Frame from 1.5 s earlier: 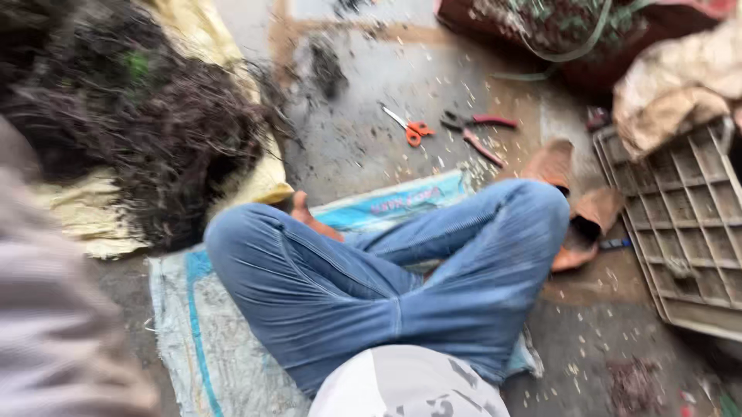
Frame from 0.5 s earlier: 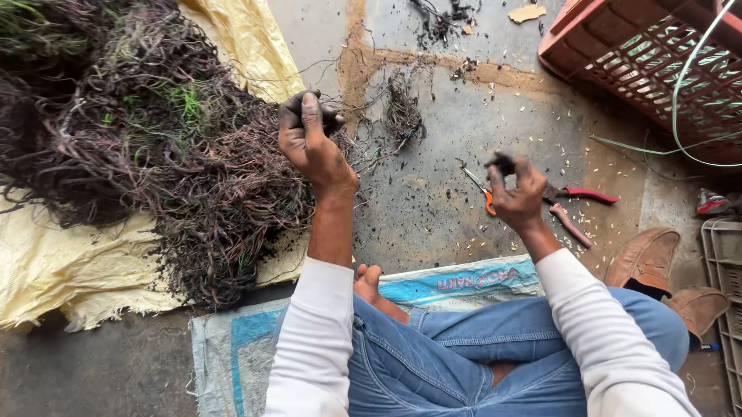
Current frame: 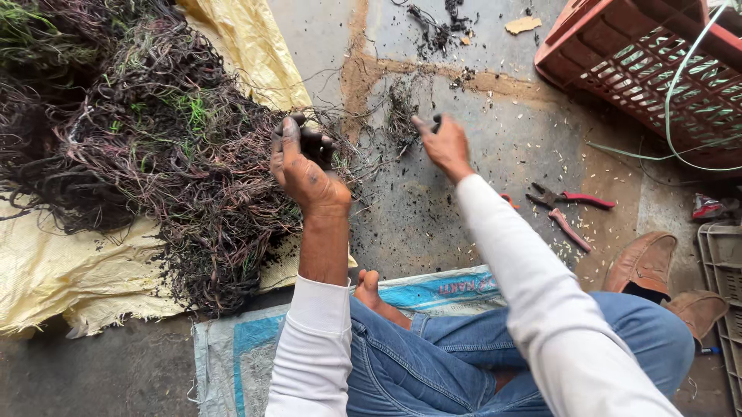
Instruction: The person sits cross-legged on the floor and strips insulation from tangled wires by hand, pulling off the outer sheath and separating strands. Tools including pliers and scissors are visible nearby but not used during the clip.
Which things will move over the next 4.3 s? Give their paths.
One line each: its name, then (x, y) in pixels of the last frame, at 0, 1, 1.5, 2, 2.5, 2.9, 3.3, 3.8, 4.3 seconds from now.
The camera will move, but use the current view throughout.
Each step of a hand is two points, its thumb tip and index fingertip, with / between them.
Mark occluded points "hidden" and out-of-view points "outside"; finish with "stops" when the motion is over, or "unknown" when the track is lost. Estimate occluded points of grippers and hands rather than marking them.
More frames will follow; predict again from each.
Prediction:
small tangle of thin dark wires: (400, 118) (427, 170) (409, 169) (412, 153) (424, 165) stops
short black-sheathed wire piece: hidden hidden (436, 193) (463, 194) (463, 191) (469, 186) (466, 186) (459, 191) (457, 197)
left hand: (286, 122)/(298, 124) (430, 154)/(422, 158) (428, 164)/(412, 151) (426, 171)/(388, 142) (453, 196)/(449, 189) (464, 192)/(459, 186) (461, 194)/(453, 192) (466, 202)/(455, 203) (455, 202)/(445, 201)
right hand: (415, 125)/(436, 125) (470, 182)/(468, 162) (456, 196)/(468, 178) (474, 185)/(466, 182) (474, 192)/(482, 169) (467, 196)/(470, 179) (468, 192)/(468, 177) (472, 183)/(462, 174) (478, 192)/(473, 195)

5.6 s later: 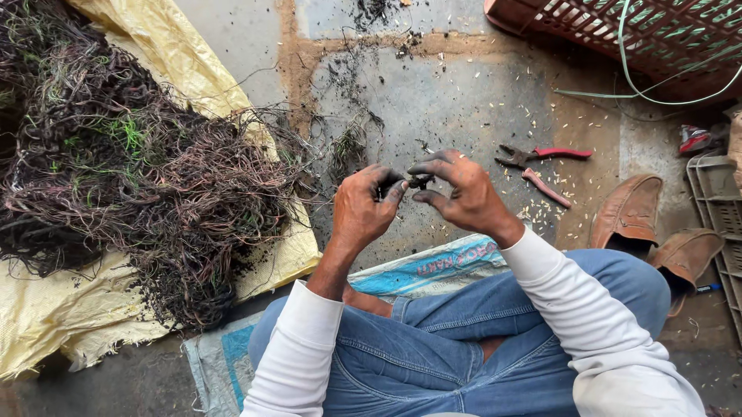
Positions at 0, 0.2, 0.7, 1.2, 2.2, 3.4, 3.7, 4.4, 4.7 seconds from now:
left hand: (405, 184)/(397, 181) (405, 182)/(400, 178) (402, 182)/(393, 185) (396, 182)/(392, 186) (403, 195)/(403, 186) (408, 192)/(401, 185) (407, 189)/(403, 184) (402, 190)/(399, 181) (389, 181)/(389, 174)
right hand: (417, 198)/(416, 173) (415, 193)/(415, 171) (410, 188)/(407, 168) (499, 121)/(489, 117) (410, 194)/(409, 179) (419, 186)/(409, 174) (417, 184)/(414, 177) (415, 176)/(408, 167) (423, 170)/(418, 160)

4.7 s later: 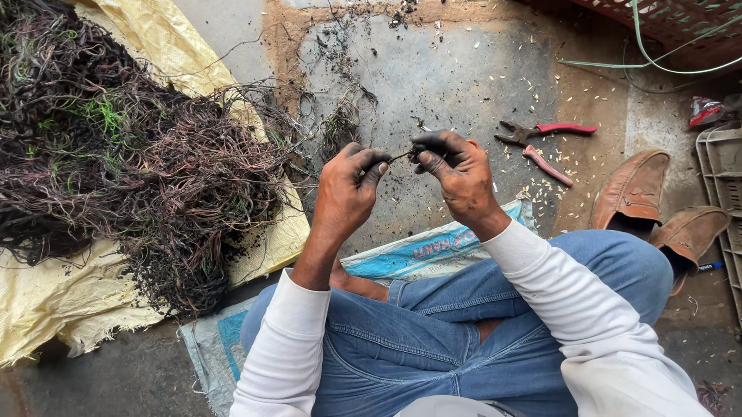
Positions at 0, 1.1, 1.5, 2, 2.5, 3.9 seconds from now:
short black-sheathed wire piece: (402, 155) (383, 153) (365, 150) (367, 150) (361, 136) (371, 108)
left hand: (386, 166)/(387, 158) (353, 173)/(350, 162) (349, 165)/(351, 157) (359, 158)/(355, 154) (344, 143)/(352, 138) (362, 138)/(361, 138)
right hand: (422, 154)/(417, 143) (417, 149)/(412, 145) (391, 155)/(383, 147) (376, 150)/(373, 147) (387, 159)/(383, 147) (436, 146)/(436, 132)

